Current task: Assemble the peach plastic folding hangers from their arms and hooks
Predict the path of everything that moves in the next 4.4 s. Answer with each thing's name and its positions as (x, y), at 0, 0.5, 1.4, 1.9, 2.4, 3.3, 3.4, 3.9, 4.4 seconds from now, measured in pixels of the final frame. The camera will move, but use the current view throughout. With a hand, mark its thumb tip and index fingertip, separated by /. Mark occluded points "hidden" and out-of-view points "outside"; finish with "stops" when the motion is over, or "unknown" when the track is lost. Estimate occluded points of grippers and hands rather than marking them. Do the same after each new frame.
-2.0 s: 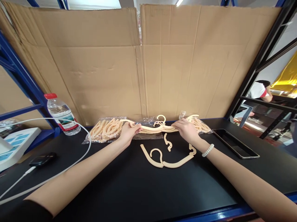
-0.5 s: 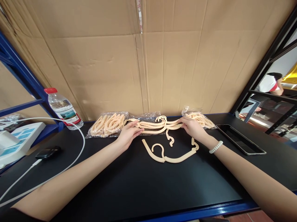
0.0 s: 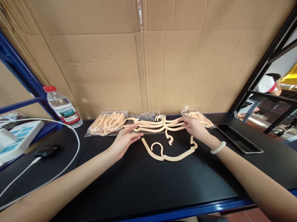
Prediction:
peach plastic folding hanger: (164, 157) (164, 157) (164, 157) (164, 157) (160, 157) (169, 153) (170, 150) (170, 141) (170, 132)
small peach hanger end piece: (169, 138) (170, 138) (169, 136) (150, 142) (140, 142) (129, 136) (129, 136) (129, 134) (131, 131)
left hand: (141, 134)/(139, 125) (146, 153)/(154, 149) (146, 153)/(152, 152) (152, 155)/(153, 150) (146, 144)/(146, 145) (133, 134)/(132, 138) (133, 134)/(132, 138) (137, 136)/(134, 134) (138, 136)/(136, 137)
right hand: (184, 123)/(177, 123) (169, 146)/(167, 138) (179, 137)/(175, 139) (153, 154)/(160, 151) (159, 156)/(168, 154) (168, 156)/(164, 143) (168, 152)/(163, 134) (170, 141)/(166, 124) (173, 134)/(172, 117)

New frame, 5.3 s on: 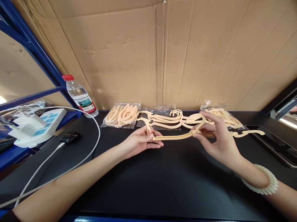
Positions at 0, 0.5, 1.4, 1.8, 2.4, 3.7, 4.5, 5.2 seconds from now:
left hand: (156, 136)/(152, 135) (157, 138)/(152, 137) (156, 135)/(150, 135) (157, 137)/(149, 135) (156, 139)/(149, 138) (159, 138)/(147, 136) (163, 144)/(152, 139) (160, 140)/(152, 137)
right hand: (196, 133)/(200, 113) (195, 135)/(200, 115) (196, 135)/(203, 116) (195, 135)/(202, 116) (194, 137)/(202, 117) (194, 140)/(206, 120) (194, 135)/(205, 115) (192, 134)/(200, 114)

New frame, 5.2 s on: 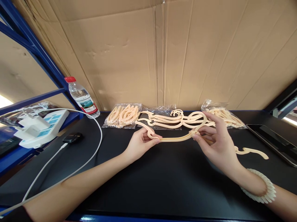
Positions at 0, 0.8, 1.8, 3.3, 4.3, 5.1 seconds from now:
peach plastic folding hanger: (193, 132) (190, 137) (185, 128) stops
small peach hanger end piece: (148, 129) (146, 123) (147, 121) (148, 127) stops
left hand: (162, 140)/(153, 137) (155, 130)/(149, 126) (152, 131)/(147, 114) (169, 165)/(172, 167) (164, 156)/(170, 155) (161, 151)/(168, 134)
right hand: (193, 133)/(201, 113) (193, 137)/(186, 118) (185, 127)/(179, 117) (175, 172)/(181, 172) (175, 167)/(180, 168) (202, 139)/(201, 132)

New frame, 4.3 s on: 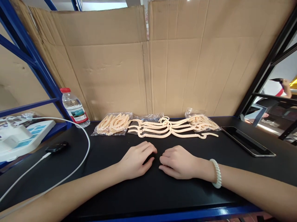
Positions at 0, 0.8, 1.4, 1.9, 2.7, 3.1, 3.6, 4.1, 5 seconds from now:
peach plastic folding hanger: (170, 132) (170, 132) (170, 133) (170, 129) (166, 130) (159, 124) (159, 124) (160, 126) (162, 130)
small peach hanger end piece: (137, 133) (137, 133) (137, 133) (133, 141) (121, 137) (115, 137) (115, 137) (115, 138) (118, 125)
left hand: (151, 157)/(156, 156) (149, 154)/(155, 138) (153, 149)/(155, 144) (154, 143)/(158, 143) (148, 136)/(152, 135) (142, 130)/(147, 129) (142, 132)/(146, 131) (143, 133)/(147, 131) (135, 129)/(138, 126)
right hand: (161, 168)/(167, 169) (186, 141)/(185, 136) (183, 138)/(184, 140) (184, 138)/(185, 141) (180, 139)/(177, 138) (178, 136)/(177, 135) (190, 124)/(192, 126) (183, 129)/(178, 124) (179, 134)/(180, 135)

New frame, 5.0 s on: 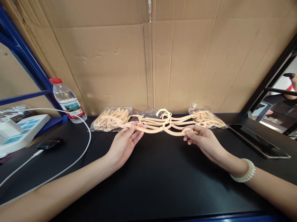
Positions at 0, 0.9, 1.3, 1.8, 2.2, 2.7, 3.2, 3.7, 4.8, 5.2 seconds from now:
peach plastic folding hanger: (165, 127) (168, 122) (167, 120) (165, 134) (170, 161) (168, 171) (167, 171) (169, 160) (170, 165) (170, 166)
small peach hanger end piece: (116, 121) (142, 127) (145, 128) (142, 128) (155, 144) (162, 150) (163, 149) (167, 141) hidden hidden
left hand: (135, 125)/(138, 122) (138, 128)/(140, 124) (143, 132)/(140, 123) (138, 127)/(136, 121) (151, 138)/(152, 132) (160, 145)/(159, 137) (161, 145)/(159, 139) (164, 152)/(164, 134) (167, 160)/(168, 149) (167, 160)/(169, 152)
right hand: (185, 131)/(184, 132) (189, 128)/(188, 129) (188, 129)/(188, 129) (191, 124)/(189, 129) (181, 134)/(180, 142) (173, 148)/(167, 152) (167, 156)/(168, 151) (169, 148)/(173, 147) (173, 139)/(173, 145) (173, 141)/(172, 140)

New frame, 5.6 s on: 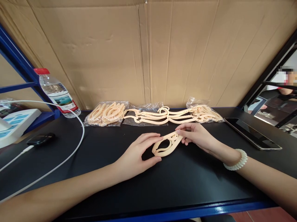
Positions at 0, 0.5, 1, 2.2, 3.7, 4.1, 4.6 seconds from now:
peach plastic folding hanger: (166, 145) (170, 144) (168, 144) (184, 138) (197, 138) stops
left hand: (160, 158)/(165, 140) (158, 167)/(168, 151) (156, 156)/(163, 146) (159, 173)/(172, 161) (137, 131)/(139, 130) (135, 132)/(137, 133) (136, 131)/(137, 131)
right hand: (174, 132)/(176, 132) (178, 135)/(177, 133) (178, 135)/(175, 136) (179, 147)/(182, 138) (187, 116)/(186, 119) (200, 120)/(202, 124) (202, 117)/(201, 120)

